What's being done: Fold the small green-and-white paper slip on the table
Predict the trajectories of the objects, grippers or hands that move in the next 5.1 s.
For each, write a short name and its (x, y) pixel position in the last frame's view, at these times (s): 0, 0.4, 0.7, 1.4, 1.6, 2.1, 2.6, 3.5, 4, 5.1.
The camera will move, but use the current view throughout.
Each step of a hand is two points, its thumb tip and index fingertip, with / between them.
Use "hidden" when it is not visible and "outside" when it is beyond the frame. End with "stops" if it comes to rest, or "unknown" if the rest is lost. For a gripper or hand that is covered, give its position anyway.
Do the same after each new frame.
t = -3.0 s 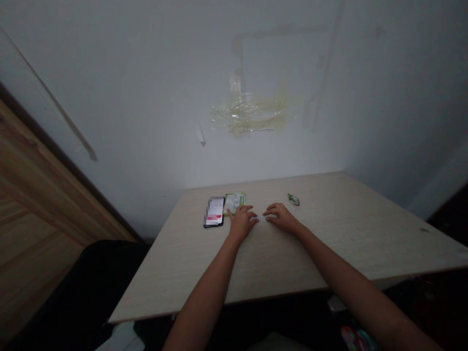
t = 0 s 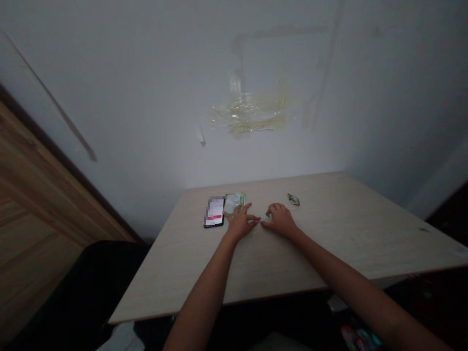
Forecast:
right hand: (263, 222)/(268, 215) (265, 220)/(267, 214) (270, 214)/(268, 213) (267, 215)/(265, 214) (267, 212)/(265, 210) (266, 215)/(265, 214) (265, 212)/(264, 211) (264, 214)/(261, 206) (266, 215)/(265, 210) (267, 210)/(268, 208)

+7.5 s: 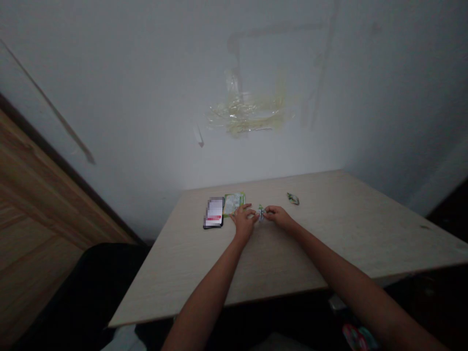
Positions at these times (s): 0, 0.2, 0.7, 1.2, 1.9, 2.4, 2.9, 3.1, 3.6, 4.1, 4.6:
folded green paper piece: (293, 198) (293, 198) (293, 198) (293, 198) (293, 198) (292, 197) (280, 202) (276, 206) (272, 208) (266, 209) (263, 210)
right hand: (263, 215)/(266, 217) (263, 215)/(265, 217) (263, 214)/(264, 217) (263, 213)/(264, 217) (266, 211)/(265, 208) (290, 204)/(292, 194) (284, 207)/(277, 201) (278, 209)/(274, 203) (276, 206)/(276, 207) (270, 207)/(270, 209) (265, 208)/(266, 209)

